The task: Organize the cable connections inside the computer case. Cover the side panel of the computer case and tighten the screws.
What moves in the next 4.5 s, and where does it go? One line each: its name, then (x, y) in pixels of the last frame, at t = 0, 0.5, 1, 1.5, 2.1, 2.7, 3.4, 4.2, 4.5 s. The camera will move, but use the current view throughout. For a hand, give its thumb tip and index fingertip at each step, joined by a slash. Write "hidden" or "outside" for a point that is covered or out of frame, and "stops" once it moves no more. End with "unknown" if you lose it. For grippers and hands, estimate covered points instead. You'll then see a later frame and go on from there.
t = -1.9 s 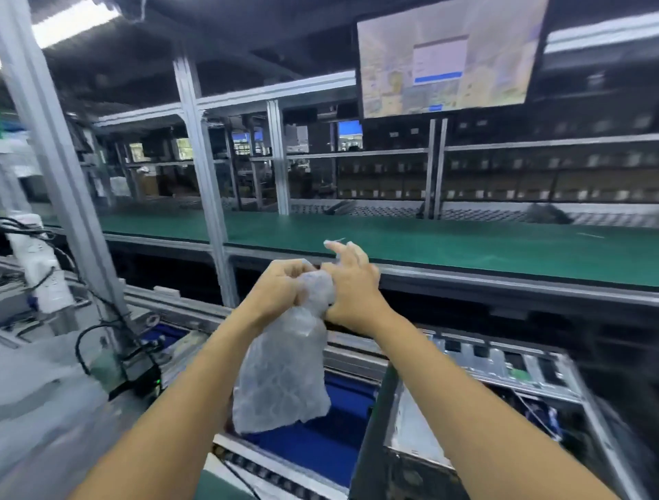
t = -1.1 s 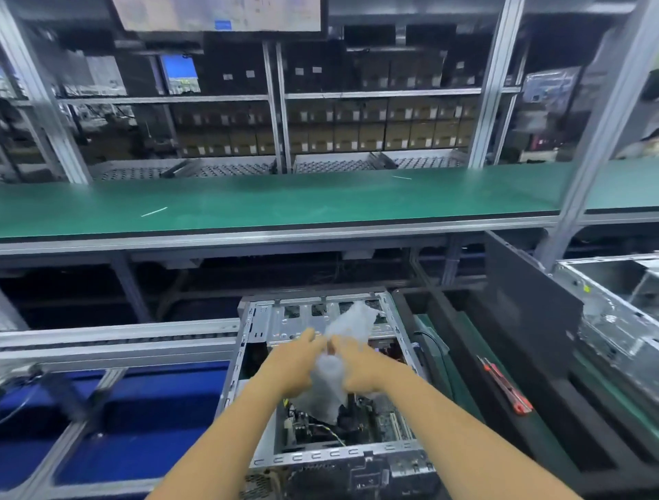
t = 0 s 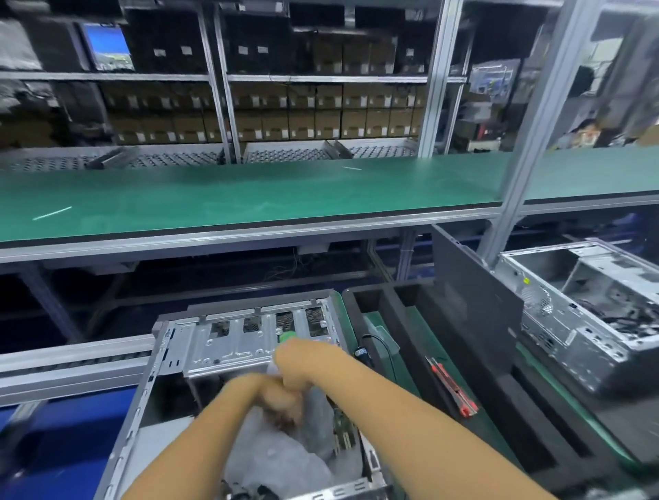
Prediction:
translucent plastic cushioning bag: (283, 443) (283, 458) (297, 441) (297, 441) (297, 441) (297, 441) (297, 441) hidden hidden
dark gray computer side panel: (476, 297) (476, 297) (476, 297) (467, 269) (460, 258) (477, 219) (335, 229) (227, 419) (222, 405)
right hand: (291, 371)/(291, 366) (271, 405)/(274, 393) (339, 283)/(334, 285) (478, 269)/(489, 253) (474, 264)/(475, 258) (481, 184)/(489, 185) (393, 235)/(404, 239) (352, 402)/(372, 421) (355, 385)/(368, 418)

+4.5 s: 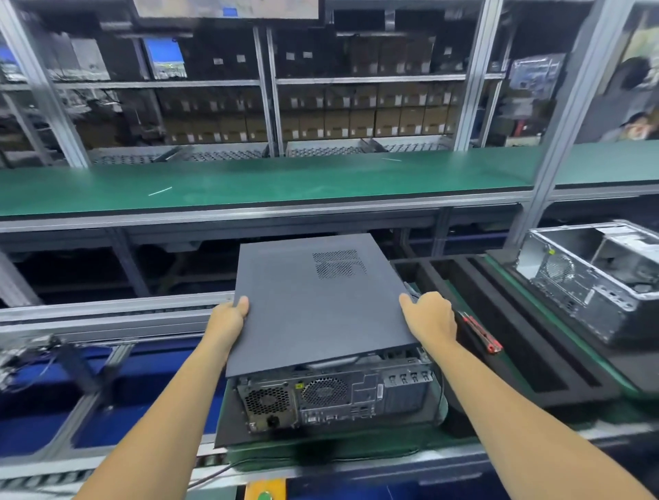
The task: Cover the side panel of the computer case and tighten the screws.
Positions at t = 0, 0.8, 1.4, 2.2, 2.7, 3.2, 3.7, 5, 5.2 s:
dark gray computer side panel: (317, 301) (324, 325) (322, 328) (319, 329) (318, 332) (326, 344) (323, 335) (321, 318) (329, 315)
left hand: (245, 299)/(255, 309) (250, 322)/(245, 338) (273, 329)/(264, 325) (271, 329)/(254, 329) (268, 330)/(259, 321) (268, 345)/(258, 330) (273, 335)/(261, 324) (275, 311)/(264, 311) (283, 330)/(266, 318)
right hand: (408, 294)/(417, 313) (414, 323)/(421, 344) (388, 329)/(407, 309) (381, 335)/(398, 308) (375, 345)/(393, 313) (380, 361)/(397, 325) (375, 350)/(392, 318) (359, 360)/(358, 320) (344, 371)/(344, 325)

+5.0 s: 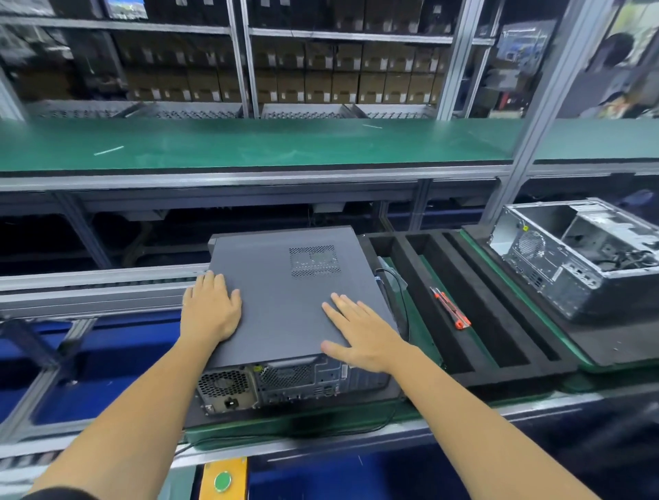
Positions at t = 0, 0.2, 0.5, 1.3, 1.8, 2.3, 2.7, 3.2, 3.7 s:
dark gray computer side panel: (288, 294) (297, 290) (302, 290) (286, 295) (285, 295) stops
left hand: (233, 288)/(220, 288) (240, 309)/(223, 295) (223, 315)/(204, 319) (328, 361)/(326, 311) (339, 357)/(335, 309) (343, 353)/(336, 311) (382, 352)/(387, 310) (407, 300)/(394, 304) (417, 321)/(418, 322)
right hand: (321, 340)/(323, 298) (304, 353)/(308, 304) (228, 356)/(236, 313) (351, 352)/(352, 300) (355, 347)/(363, 297) (371, 350)/(365, 298) (400, 343)/(387, 308) (460, 303)/(453, 308) (444, 299)/(452, 290)

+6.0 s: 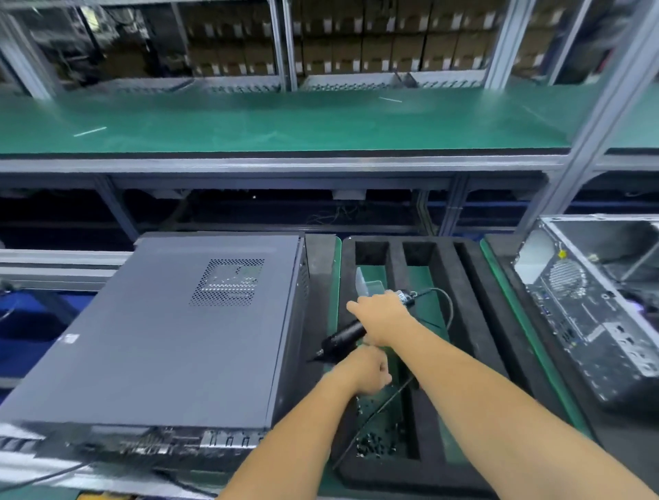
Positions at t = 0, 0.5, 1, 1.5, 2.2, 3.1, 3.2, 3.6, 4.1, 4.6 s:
black corded electric screwdriver: (357, 328) (342, 388) hidden hidden hidden hidden hidden hidden hidden hidden
small screw: hidden hidden (230, 321) (116, 487) outside (229, 481) (229, 475) stops
left hand: (384, 371)/(376, 380) (331, 276)/(344, 285) (221, 331)/(231, 335) (148, 445)/(150, 458) outside (249, 455)/(257, 461) (248, 451)/(254, 459) stops
right hand: (366, 329)/(356, 306) (364, 343)/(378, 328) (138, 492)/(206, 414) outside outside outside outside outside outside outside

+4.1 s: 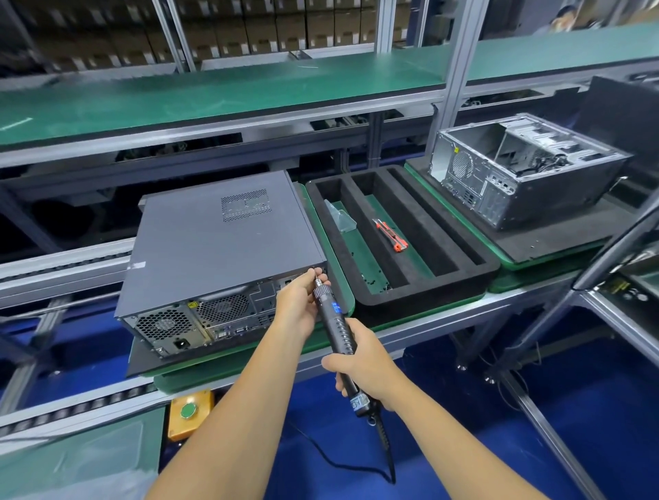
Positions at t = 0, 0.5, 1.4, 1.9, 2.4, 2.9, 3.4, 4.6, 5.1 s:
black corded electric screwdriver: (341, 343) (340, 342) (345, 332) (363, 331) (398, 306) (426, 253) (399, 251) (389, 248) (394, 245)
left hand: (316, 271)/(324, 271) (315, 272)/(324, 272) (318, 266)/(316, 271) (325, 270)/(326, 272) (340, 255)/(364, 263) (365, 246)/(370, 240) (351, 248)/(354, 250) (358, 250)/(359, 252) (357, 236)/(364, 239)
right hand: (322, 360)/(327, 332) (319, 353)/(326, 329) (326, 352)/(334, 327) (346, 354)/(348, 323) (392, 324)/(379, 295) (411, 257)/(414, 253) (389, 252)/(390, 247) (380, 250)/(382, 246) (382, 249)/(385, 236)

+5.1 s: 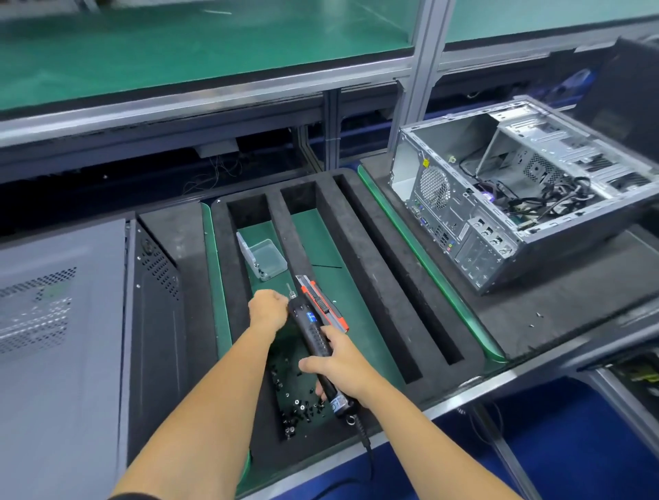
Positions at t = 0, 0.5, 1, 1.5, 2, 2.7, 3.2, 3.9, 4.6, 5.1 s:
black corded electric screwdriver: (319, 353) (339, 383) outside outside outside outside outside outside (308, 405) (322, 327)
small screw: hidden (289, 284) (201, 353) outside outside outside outside hidden hidden hidden
left hand: (276, 306)/(287, 311) (279, 279)/(285, 285) (211, 319)/(234, 338) outside outside outside outside outside (228, 289)/(233, 293) (286, 328)/(284, 324)
right hand: (299, 364)/(307, 334) (313, 411)/(325, 340) outside outside unknown

